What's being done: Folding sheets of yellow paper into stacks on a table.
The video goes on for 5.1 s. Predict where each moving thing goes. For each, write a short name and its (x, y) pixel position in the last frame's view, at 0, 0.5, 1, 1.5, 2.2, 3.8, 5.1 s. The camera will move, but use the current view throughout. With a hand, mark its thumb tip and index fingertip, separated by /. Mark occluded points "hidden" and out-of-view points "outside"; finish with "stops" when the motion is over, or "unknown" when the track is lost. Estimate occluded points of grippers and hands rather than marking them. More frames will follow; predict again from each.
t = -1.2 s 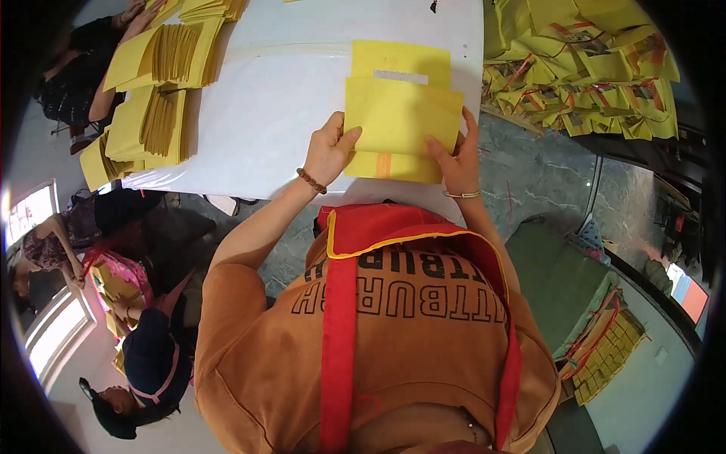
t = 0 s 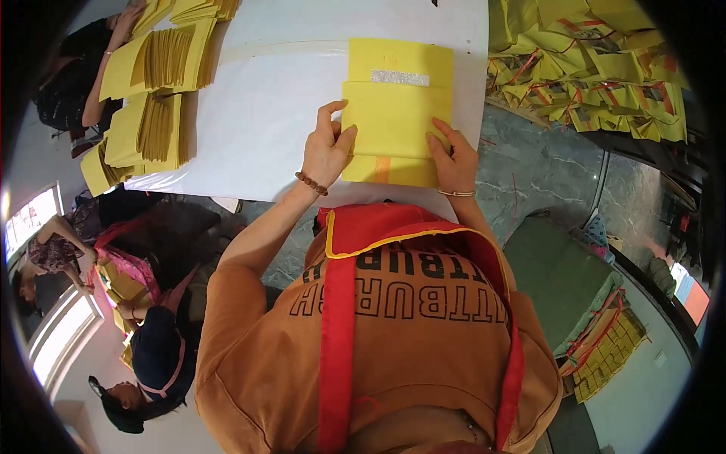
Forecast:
folded bunch of yellow paper sheets: (396, 119) (407, 121) (396, 118) (398, 120) (397, 116) (313, 18) (302, 25)
bunch of yellow paper sheets with silver square: (399, 70) (399, 70) (399, 70) (399, 70) (399, 70) (399, 70) (405, 134)
left hand: (350, 130)/(341, 107) (397, 134)/(391, 96) (404, 145)/(408, 108) (388, 138)/(388, 93) (387, 153)/(386, 98) (322, 34)/(318, 18) (369, 166)/(371, 159)
right hand: (430, 138)/(434, 121) (429, 137)/(433, 121) (386, 156)/(388, 117) (389, 138)/(398, 105) (388, 143)/(417, 95) (446, 119)/(455, 99) (439, 137)/(427, 134)

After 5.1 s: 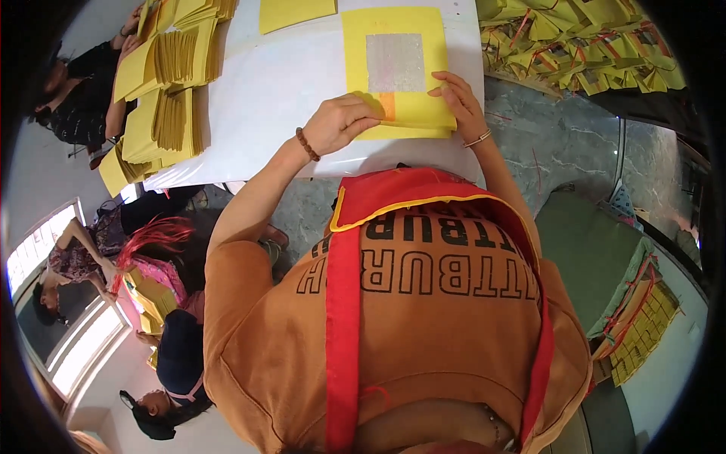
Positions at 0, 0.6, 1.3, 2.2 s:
bunch of yellow paper sheets with silver square: (397, 70) (396, 72) (391, 67) (389, 55)
left hand: (375, 124)/(377, 118) (375, 114)/(372, 113) (371, 112)/(372, 110) (359, 96)/(360, 91)
right hand: (443, 93)/(431, 93) (446, 88)/(431, 90) (437, 111)/(430, 91) (442, 100)/(440, 89)

